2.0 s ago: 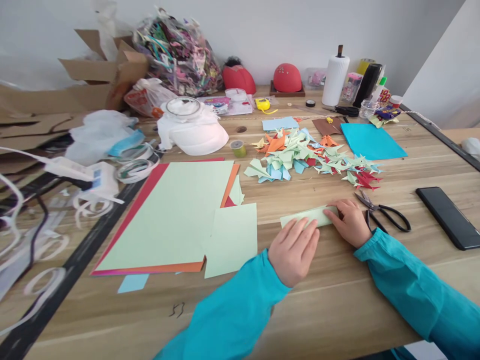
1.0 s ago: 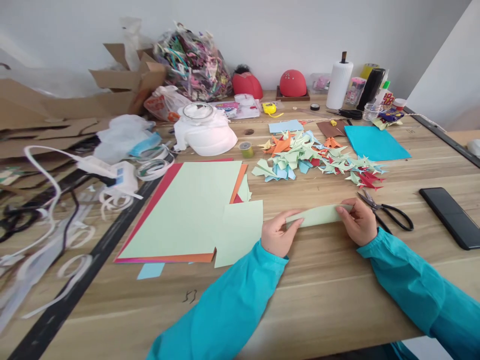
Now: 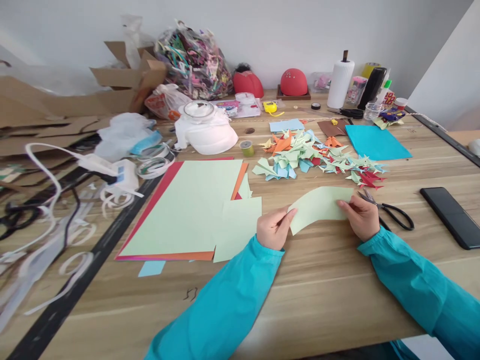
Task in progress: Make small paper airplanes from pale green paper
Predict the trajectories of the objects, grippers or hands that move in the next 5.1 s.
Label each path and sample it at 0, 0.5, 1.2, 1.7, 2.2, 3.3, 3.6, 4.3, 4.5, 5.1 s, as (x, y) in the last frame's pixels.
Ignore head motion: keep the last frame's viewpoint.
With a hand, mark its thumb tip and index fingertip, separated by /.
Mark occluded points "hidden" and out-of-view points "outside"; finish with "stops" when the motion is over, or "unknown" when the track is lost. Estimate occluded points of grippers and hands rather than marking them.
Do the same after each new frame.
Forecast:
small pale green paper sheet: (321, 204) (317, 206) (318, 211) (308, 206) (311, 209) (315, 213) stops
left hand: (297, 213)/(296, 220) (291, 216)/(297, 206) (303, 222)/(304, 213) (297, 215)/(297, 215) (296, 221)/(295, 223) (321, 243)/(316, 220) (321, 249)/(315, 220) unknown
right hand: (338, 202)/(342, 211) (338, 208)/(333, 205) (334, 218)/(331, 213) (327, 215)/(325, 213) (333, 207)/(333, 209) (333, 209)/(335, 210) (335, 207)/(338, 203) (332, 209)/(336, 204) (332, 210)/(336, 206) (335, 209)/(340, 210)

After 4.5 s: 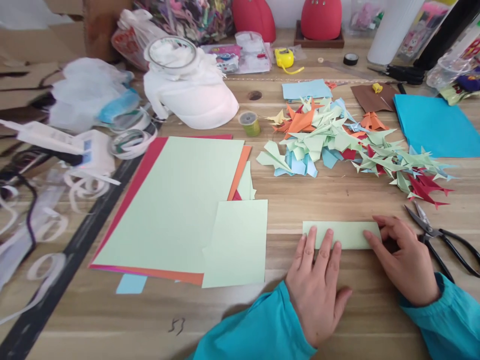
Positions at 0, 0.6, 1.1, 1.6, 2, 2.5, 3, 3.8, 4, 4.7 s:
left hand: (349, 291)/(341, 244) (348, 287)/(340, 243) (342, 283)/(340, 243) (343, 283)/(340, 243) (344, 284)/(340, 242) (346, 287)/(339, 242) stops
right hand: (368, 233)/(373, 227) (372, 232)/(380, 236) (372, 230)/(383, 230) (372, 229)/(383, 234) (372, 230)/(378, 227) (370, 231)/(366, 231) stops

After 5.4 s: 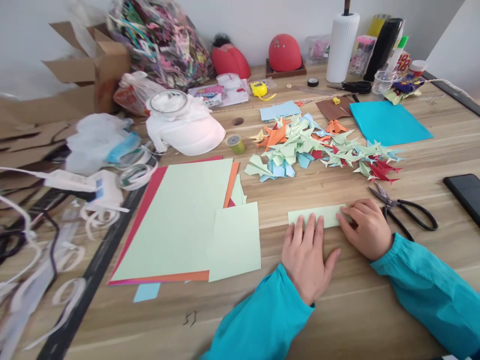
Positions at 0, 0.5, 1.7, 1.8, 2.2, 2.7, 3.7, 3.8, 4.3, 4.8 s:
left hand: (336, 249)/(324, 219) (343, 256)/(333, 222) (346, 257)/(335, 222) unknown
right hand: (339, 217)/(339, 211) (339, 216)/(340, 211) (339, 219)/(340, 209) (339, 219)/(340, 209) (339, 219)/(340, 209) (338, 220)/(339, 210) (338, 221)/(341, 211) (338, 221)/(341, 211) (332, 231)/(332, 221) (341, 238)/(343, 236)

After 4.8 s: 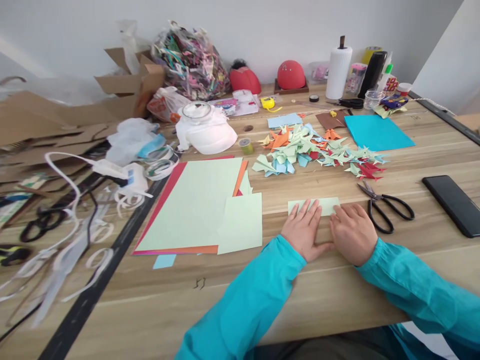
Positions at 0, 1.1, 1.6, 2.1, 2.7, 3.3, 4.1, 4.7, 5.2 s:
small pale green paper sheet: (315, 206) (310, 202) (313, 203) (314, 206) (319, 195) (317, 206) (307, 199) (316, 206) (317, 199)
right hand: (331, 223)/(333, 224) (336, 211)/(336, 215) (324, 213)/(320, 211) (327, 212)/(320, 214) (338, 200)/(330, 199) (327, 213)/(318, 214) (342, 196)/(336, 197) (333, 206)/(323, 206) (327, 205)/(324, 209)

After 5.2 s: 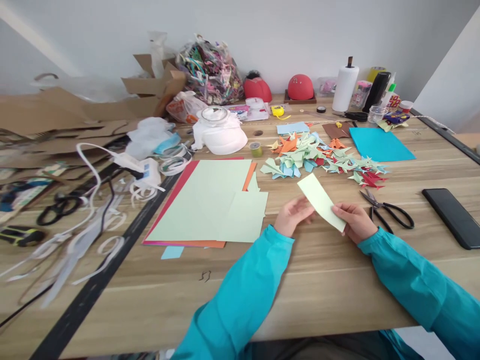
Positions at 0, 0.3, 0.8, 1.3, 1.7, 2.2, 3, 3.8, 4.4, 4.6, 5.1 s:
small pale green paper sheet: (322, 202) (313, 211) (309, 206) (306, 204) (305, 205) (314, 216) (325, 228) stops
left hand: (313, 209)/(314, 197) (311, 207)/(316, 193) (306, 202)/(309, 191) (304, 199)/(304, 188) (304, 202)/(305, 188) (316, 212)/(317, 198) (316, 212)/(319, 215) (311, 213)/(314, 210) (313, 212)/(312, 201) stops
right hand: (331, 208)/(328, 212) (325, 217)/(320, 223) (327, 213)/(321, 214) (330, 209)/(325, 207) (330, 210)/(330, 202) (325, 224)/(321, 211) (330, 211)/(328, 210) (327, 204)/(329, 201) (329, 207)/(327, 198) (329, 207)/(323, 203) (327, 213)/(321, 213)

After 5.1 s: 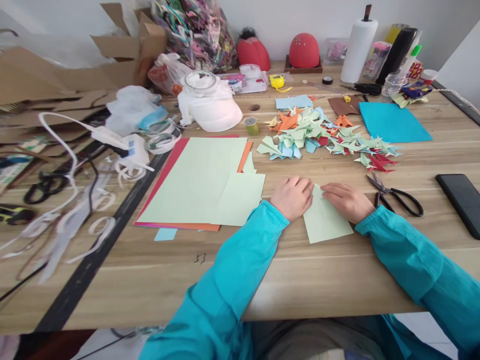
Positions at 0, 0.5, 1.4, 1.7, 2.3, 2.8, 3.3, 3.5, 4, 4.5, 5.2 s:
left hand: (314, 197)/(313, 185) (313, 196)/(313, 186) (313, 196)/(316, 185) (313, 196)/(315, 184) (313, 197)/(316, 185) (316, 199)/(317, 186) (320, 199)/(316, 185) (320, 199)/(316, 186) (320, 198)/(317, 186) (327, 202)/(329, 196) (321, 200)/(323, 191)
right hand: (329, 198)/(322, 198) (328, 200)/(320, 200) (328, 200)/(320, 198) (329, 200)/(319, 200) (330, 200)/(319, 198) (330, 200)/(320, 199) (328, 200)/(320, 200) (323, 199)/(318, 195) (321, 203)/(325, 191) stops

